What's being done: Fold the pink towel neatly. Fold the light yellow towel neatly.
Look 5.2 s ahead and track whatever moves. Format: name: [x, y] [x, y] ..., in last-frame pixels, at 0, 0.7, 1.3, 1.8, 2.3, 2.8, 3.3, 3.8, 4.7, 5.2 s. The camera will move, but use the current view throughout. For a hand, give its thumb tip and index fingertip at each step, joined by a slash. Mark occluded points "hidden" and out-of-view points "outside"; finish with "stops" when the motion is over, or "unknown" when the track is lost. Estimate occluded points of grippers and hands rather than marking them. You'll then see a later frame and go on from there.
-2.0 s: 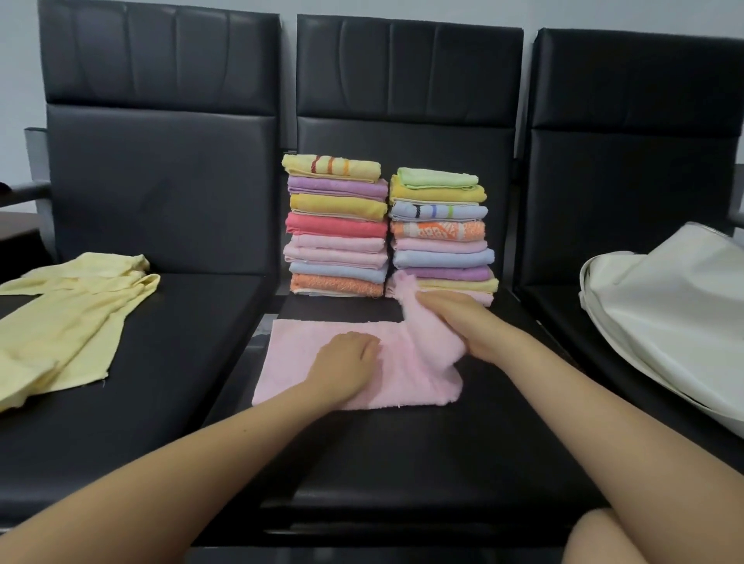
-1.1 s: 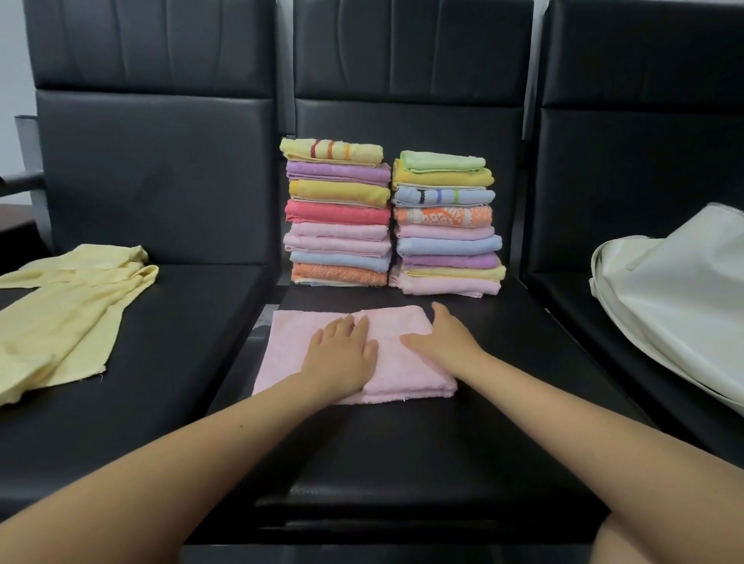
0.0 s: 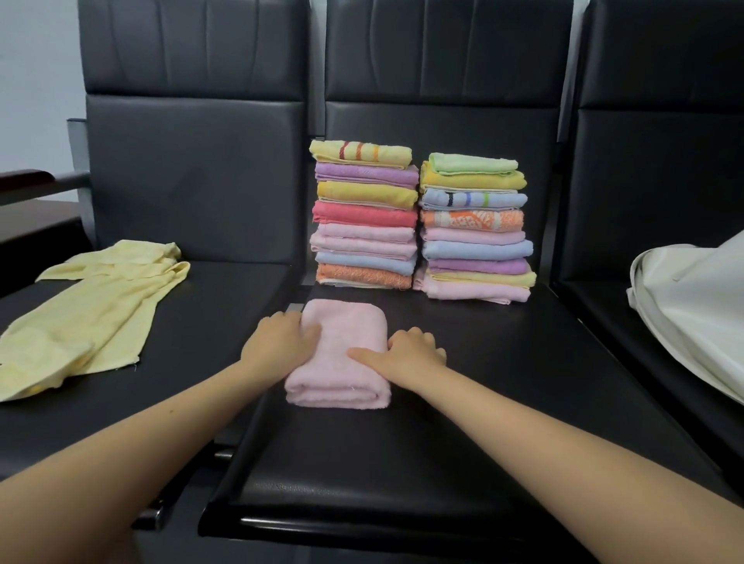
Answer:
pink towel: [339, 355] [393, 318] [419, 299] [468, 196] [465, 171] [469, 159] stops
light yellow towel: [95, 312] [95, 312] [95, 312] [95, 312] [95, 312] [95, 312] [129, 341] [223, 265] [432, 315] [445, 420]
left hand: [311, 319]/[304, 335] [363, 280]/[388, 307] [411, 266]/[429, 280] [424, 185]/[413, 158] [443, 163]/[437, 173] [273, 257]/[281, 277] [56, 303]/[1, 310] [132, 178]/[155, 192] [408, 200]/[402, 222] [350, 381]/[335, 371]
right hand: [348, 344]/[389, 346] [401, 299]/[393, 305] [507, 255]/[485, 265] [510, 205]/[503, 199] [495, 165]/[500, 177] [348, 285]/[333, 294] [117, 298]/[150, 299] [209, 194]/[197, 205] [576, 240]/[569, 244] [615, 421]/[634, 433]

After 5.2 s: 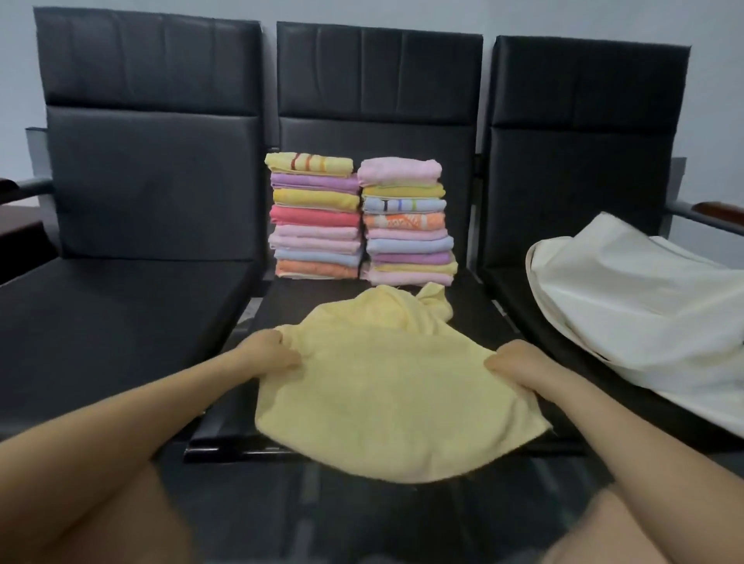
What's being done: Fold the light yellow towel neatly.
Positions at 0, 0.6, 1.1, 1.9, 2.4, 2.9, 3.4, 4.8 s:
light yellow towel: [393, 390] [370, 389] [372, 361] [386, 396] [383, 394] [386, 389] [382, 395] [378, 399]
left hand: [302, 349]/[291, 344] [323, 295]/[310, 318] [294, 253]/[299, 261] [360, 324]/[359, 335] [368, 326]/[353, 345] [345, 290]/[354, 294] [321, 302]/[306, 313] [342, 325]/[322, 314]
right hand: [493, 364]/[500, 369] [390, 299]/[402, 300] [444, 250]/[435, 254] [392, 351]/[423, 346] [404, 304]/[407, 315] [439, 283]/[438, 289] [446, 324]/[456, 331] [436, 310]/[446, 316]

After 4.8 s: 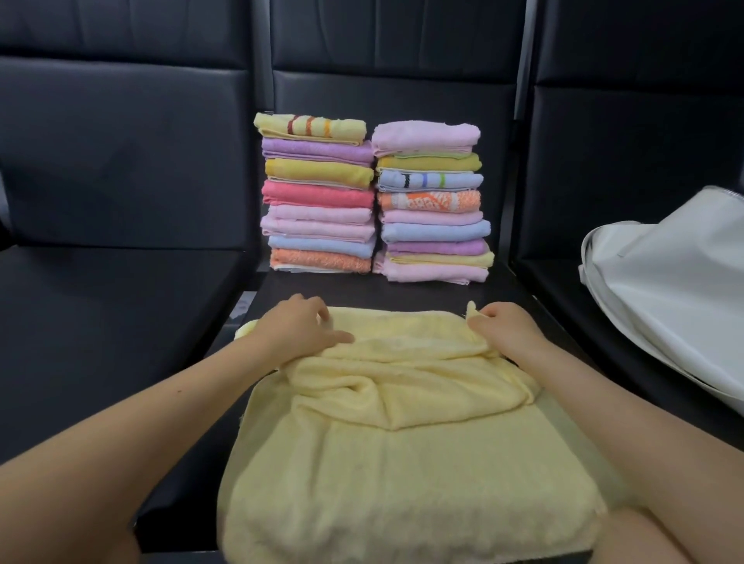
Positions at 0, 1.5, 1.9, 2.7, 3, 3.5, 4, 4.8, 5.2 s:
light yellow towel: [401, 433] [426, 448] [422, 438] [397, 376] [398, 375] [388, 370] [393, 387] [397, 374] [397, 374]
left hand: [354, 335]/[328, 319] [404, 449]/[382, 428] [359, 466]/[341, 464] [380, 399]/[367, 391] [323, 313]/[311, 338] [310, 293]/[310, 314] [312, 311]/[300, 331] [307, 301]/[311, 303] [308, 308]/[311, 308]
right hand: [473, 314]/[489, 325] [462, 405]/[466, 420] [489, 460]/[506, 458] [433, 401]/[421, 383] [458, 324]/[480, 346] [440, 304]/[450, 329] [467, 281]/[464, 305] [484, 307]/[496, 306] [480, 315]/[479, 314]

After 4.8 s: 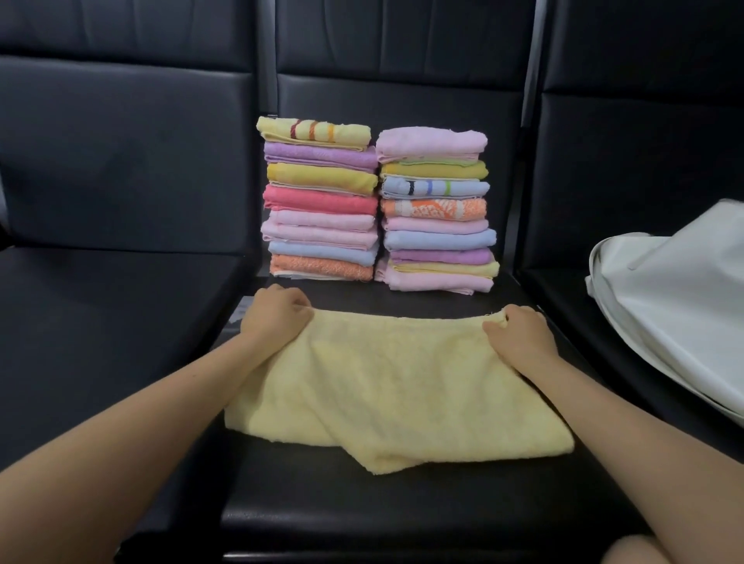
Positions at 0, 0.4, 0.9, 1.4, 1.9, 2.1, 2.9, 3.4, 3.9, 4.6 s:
light yellow towel: [398, 386] [398, 387] [393, 373] [423, 238] [394, 339] [390, 419] [385, 427] [397, 425] [392, 422] [391, 399]
left hand: [306, 309]/[310, 312] [308, 317]/[310, 317] [282, 284]/[283, 300] outside [208, 55]/[204, 60] [255, 230]/[268, 233] [266, 292]/[268, 275] [326, 311]/[336, 309] [409, 526]/[397, 494] [383, 476]/[388, 436]
right hand: [489, 319]/[501, 318] [484, 327]/[484, 326] [519, 309]/[521, 321] [663, 16]/[683, 12] [604, 101]/[594, 105] [527, 237]/[523, 259] [473, 287]/[465, 284] [481, 321]/[475, 298] outside/[461, 512] [440, 420]/[443, 431]

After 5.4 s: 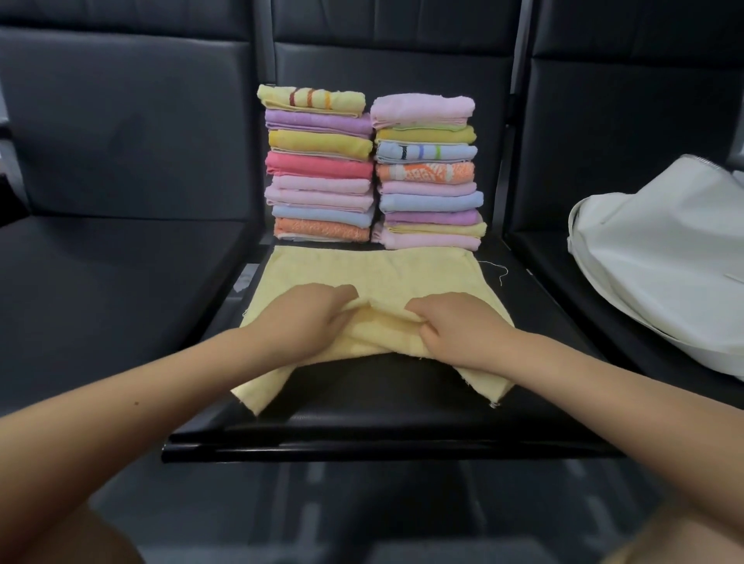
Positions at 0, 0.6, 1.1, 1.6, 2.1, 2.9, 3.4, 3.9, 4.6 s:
light yellow towel: [378, 312] [385, 303] [393, 325] [384, 295] [386, 301] [364, 299] [364, 301] [361, 299] [350, 293]
left hand: [355, 303]/[348, 306] [286, 280]/[306, 286] [275, 284]/[260, 295] [282, 238]/[284, 253] [298, 251]/[292, 230] [378, 249]/[386, 272] [354, 277]/[349, 234] [356, 280]/[355, 263] [345, 242]/[351, 261]
right hand: [424, 322]/[429, 332] [486, 275]/[478, 278] [507, 282]/[509, 305] [476, 243]/[473, 251] [460, 267]/[480, 253] [402, 244]/[390, 248] [380, 293]/[395, 268] [383, 281]/[388, 283] [365, 248]/[357, 254]

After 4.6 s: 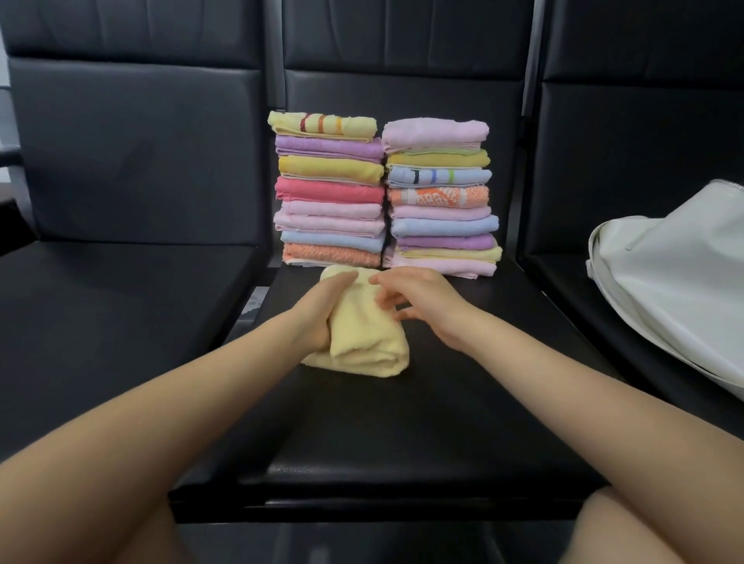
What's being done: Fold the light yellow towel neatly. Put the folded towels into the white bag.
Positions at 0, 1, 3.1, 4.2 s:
pink towel: [436, 133] [436, 133] [436, 133] outside
light yellow towel: [363, 326] [421, 288] [437, 143] outside
stack of folded towels (green, mustard, striped blue, orange): [438, 178] [438, 178] [438, 178] outside
white bag: [677, 277] [677, 277] [677, 277] outside
left hand: [357, 271]/[363, 289] [392, 237]/[420, 260] [424, 128]/[419, 130] outside/[723, 253]
right hand: [379, 280]/[370, 284] [434, 251]/[433, 258] [442, 145]/[437, 173] outside

